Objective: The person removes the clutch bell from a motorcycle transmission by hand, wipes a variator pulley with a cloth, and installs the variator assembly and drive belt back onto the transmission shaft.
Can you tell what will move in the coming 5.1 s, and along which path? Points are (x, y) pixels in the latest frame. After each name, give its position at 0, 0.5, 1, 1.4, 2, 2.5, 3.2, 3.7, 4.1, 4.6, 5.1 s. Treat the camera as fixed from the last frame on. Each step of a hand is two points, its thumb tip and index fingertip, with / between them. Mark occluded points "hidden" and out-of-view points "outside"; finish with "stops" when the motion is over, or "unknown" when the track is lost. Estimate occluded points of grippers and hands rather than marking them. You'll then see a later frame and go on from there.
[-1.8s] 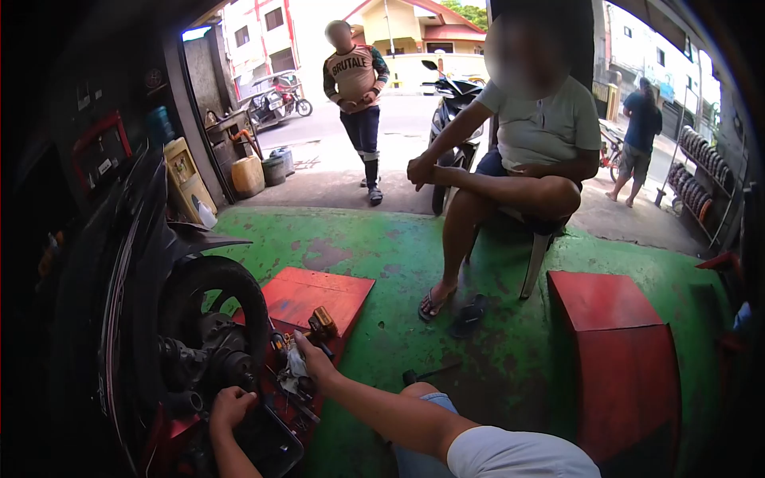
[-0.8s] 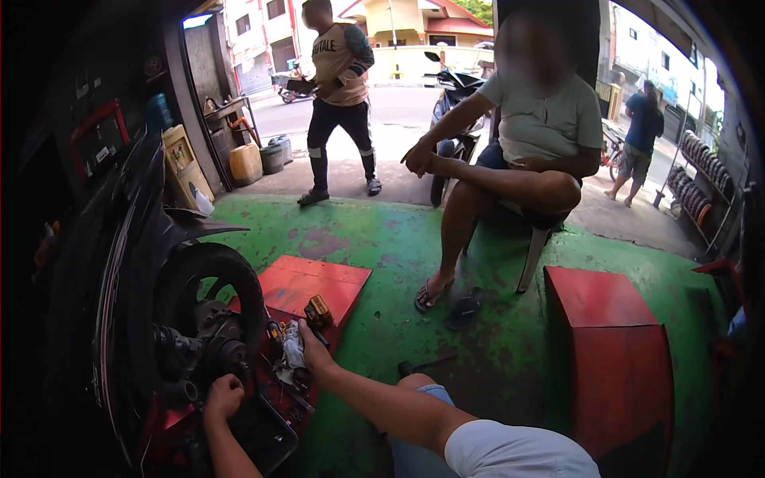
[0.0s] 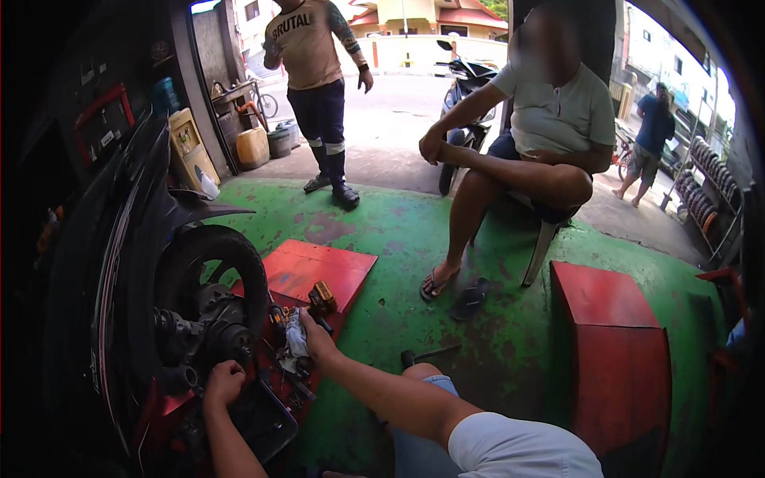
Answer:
dirty white cloth: (295, 335) (311, 322) (315, 327) (316, 327) (314, 329) (314, 326) (312, 328) stops
left hand: (239, 377)/(240, 375) (237, 367)/(235, 360) (232, 368)/(231, 363) (232, 367)/(231, 364) (230, 365)/(229, 360) (255, 416)/(252, 401) outside (287, 473)/outside outside outside outside
right hand: (302, 309)/(289, 329) (309, 307)/(312, 304) (309, 317)/(312, 304) (310, 317)/(312, 304) (306, 315)/(306, 305) (310, 310)/(308, 302) (308, 315)/(305, 308) (308, 310)/(303, 301) (306, 316)/(302, 307) stops

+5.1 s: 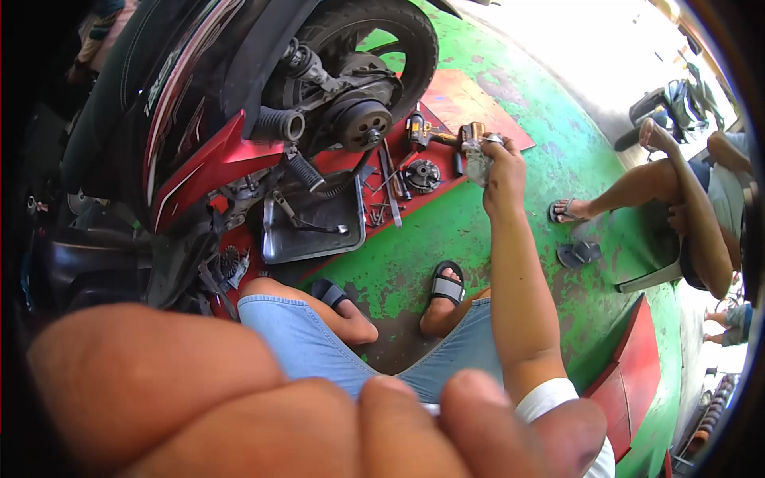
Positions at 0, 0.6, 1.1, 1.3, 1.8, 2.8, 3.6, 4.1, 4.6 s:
dirty white cloth: (478, 161) (478, 160) (496, 147) (475, 146) (432, 139) (498, 137) (512, 138) (509, 150) (456, 177)
round metal variator pulley: (421, 176) (421, 176) (421, 176) (421, 176) (421, 176) (421, 176) (423, 166) (426, 146) (427, 136)
left hand: (438, 415)/(371, 428) (439, 360)/(376, 356) (416, 200)/(408, 212) (417, 185)/(415, 196) (418, 178)/(420, 186) (413, 182)/(413, 186) (412, 174)/(413, 174) (403, 155)/(409, 150) (391, 143)/(408, 136)
right hand: (485, 142)/(484, 133) (486, 143)/(486, 134) (506, 138)/(509, 130) (488, 134)/(488, 126) (433, 133)/(434, 124) (512, 124)/(511, 115) (528, 127)/(528, 118) (525, 122)/(515, 124) (465, 127)/(442, 134)

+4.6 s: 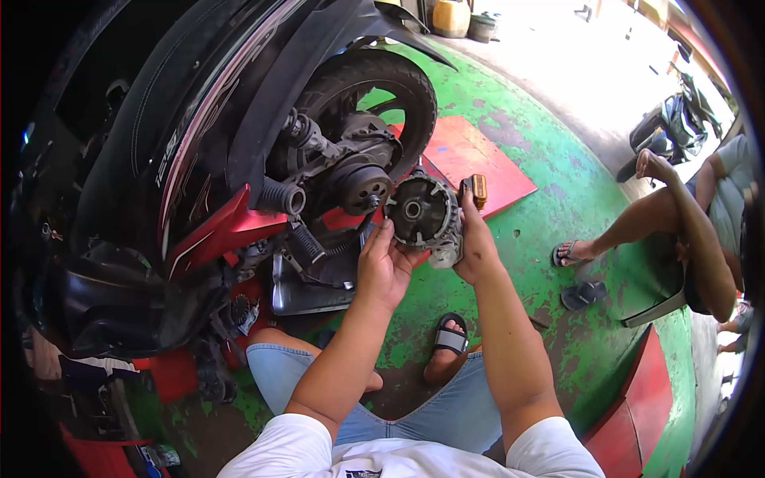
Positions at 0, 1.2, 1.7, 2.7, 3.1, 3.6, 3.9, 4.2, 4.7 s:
dirty white cloth: (447, 249) (447, 269) (444, 274) (416, 246) (372, 264) (381, 268) (378, 257) (388, 256) (372, 269)
round metal variator pulley: (418, 212) (436, 222) (427, 226) (376, 284) (374, 286) (370, 279) (371, 276) (369, 278) (363, 284)
left hand: (385, 220)/(401, 211) (398, 216)/(422, 210) (387, 219)/(410, 211) (353, 271)/(375, 273) (351, 267)/(371, 270) (342, 267)/(358, 270) (348, 272)/(367, 273) (344, 272)/(360, 273) (349, 277)/(364, 278)
right hand: (456, 199)/(434, 207) (446, 224)/(436, 215) (439, 232)/(428, 218) (419, 254)/(415, 224) (379, 276)/(375, 258) (391, 291)/(379, 282) (374, 293)/(368, 285) (382, 292)/(380, 284) (373, 306)/(365, 288)

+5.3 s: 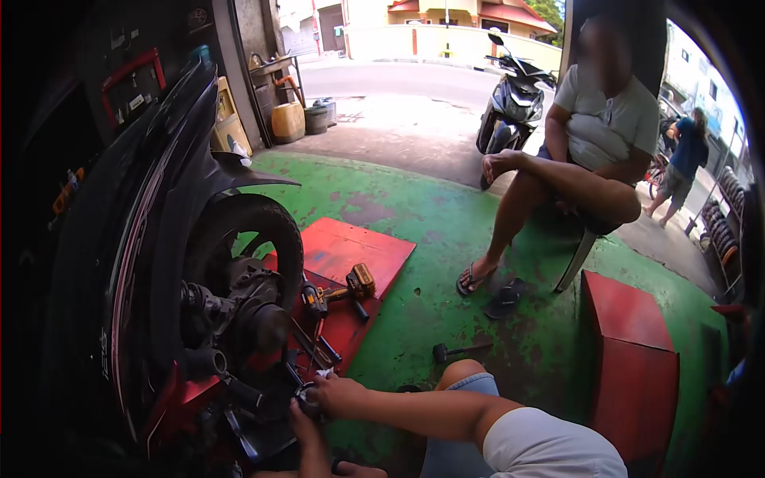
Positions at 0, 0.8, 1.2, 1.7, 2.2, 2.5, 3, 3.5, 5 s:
dirty white cloth: (324, 375) (312, 386) (334, 364) (341, 352) (347, 339) (351, 331) (362, 329) (385, 353) (346, 325)
round metal variator pulley: (311, 398) (307, 399) (310, 399) (320, 403) (325, 397) (314, 398) (309, 398) (306, 398) (303, 430)
left hand: (291, 399)/(306, 394) (288, 402)/(302, 394) (290, 400)/(305, 389) (298, 397)/(313, 389) (297, 398)/(312, 393) (287, 398)/(301, 391) (281, 398)/(293, 391) (279, 401)/(291, 395) (267, 428)/(296, 412)
right hand: (327, 408)/(316, 392) (320, 416)/(312, 400) (322, 400)/(316, 383) (323, 393)/(316, 379) (325, 382)/(316, 373) (331, 352)/(331, 342) (336, 338)/(335, 328) (356, 352)/(353, 343) (334, 449)/(306, 430)

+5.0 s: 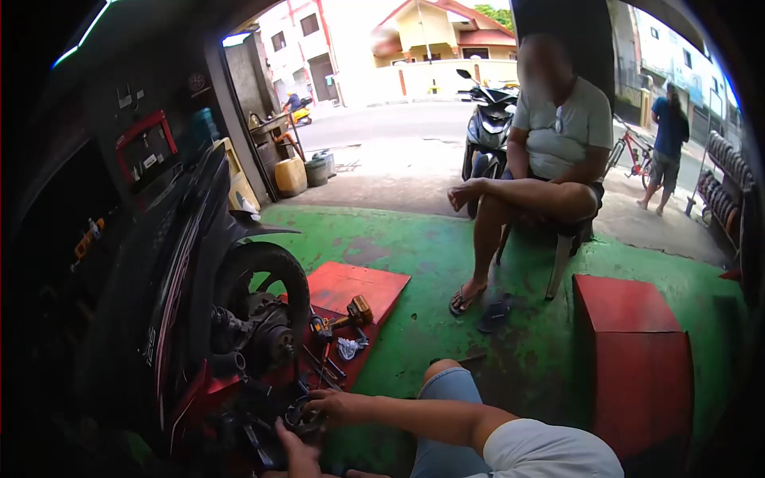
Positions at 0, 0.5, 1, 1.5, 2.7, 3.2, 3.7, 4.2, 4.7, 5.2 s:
round metal variator pulley: (304, 416) (304, 431) (280, 434) (255, 446) (236, 415) (236, 410) hidden hidden hidden hidden
left hand: (276, 417)/(300, 406) (277, 432)/(295, 422) (276, 444)/(283, 436) (255, 451)/(266, 455) (237, 418)/(241, 415) (228, 411)/(233, 409) (225, 407)/(230, 407) (225, 405)/(231, 408) (225, 404)/(231, 407) (270, 417)/(276, 419)
right hand: (326, 428)/(304, 410) (318, 439)/(305, 418) (292, 436)/(285, 423) (269, 434)/(262, 441) (236, 395)/(233, 401) (232, 386)/(228, 392) (251, 392)/(249, 394) (279, 390)/(278, 389) (297, 373)/(297, 375) (299, 394)/(306, 390)

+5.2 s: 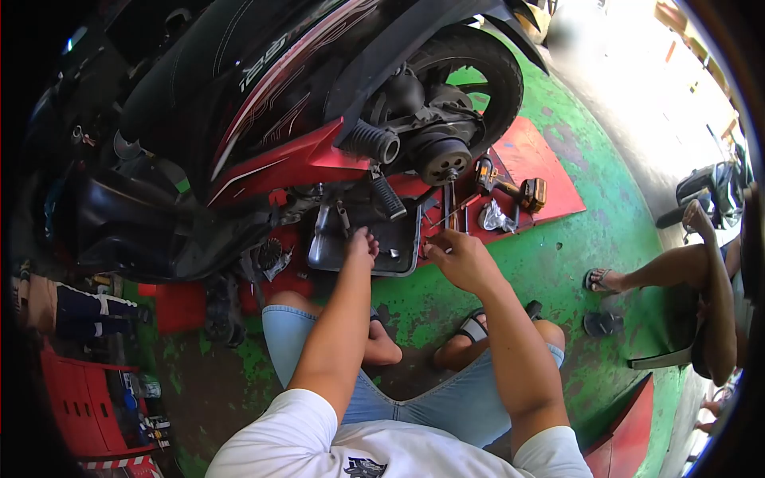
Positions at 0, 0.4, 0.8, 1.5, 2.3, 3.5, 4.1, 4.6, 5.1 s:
dirty white cloth: (494, 217) (494, 217) (494, 217) (494, 217) (494, 217) (489, 210) (498, 203) (490, 228) (469, 226)
black toothed drive belt: (412, 204) (392, 204) (371, 204) (335, 205) (327, 203) hidden hidden hidden hidden
left hand: (359, 223)/(363, 229) (387, 218)/(381, 223) (385, 223)/(374, 226) (334, 226)/(320, 222) (314, 201)/(308, 205) (401, 272)/(398, 263) (485, 210)/(482, 192) (477, 192)/(462, 198) (505, 162)/(499, 179)
right hand: (430, 249)/(438, 246) (434, 249)/(445, 246) (429, 247)/(439, 238) (412, 248)/(427, 240) (414, 253)/(427, 246) (496, 215)/(498, 212) (531, 189)/(527, 173) (554, 217)/(551, 183) (474, 252)/(486, 236)

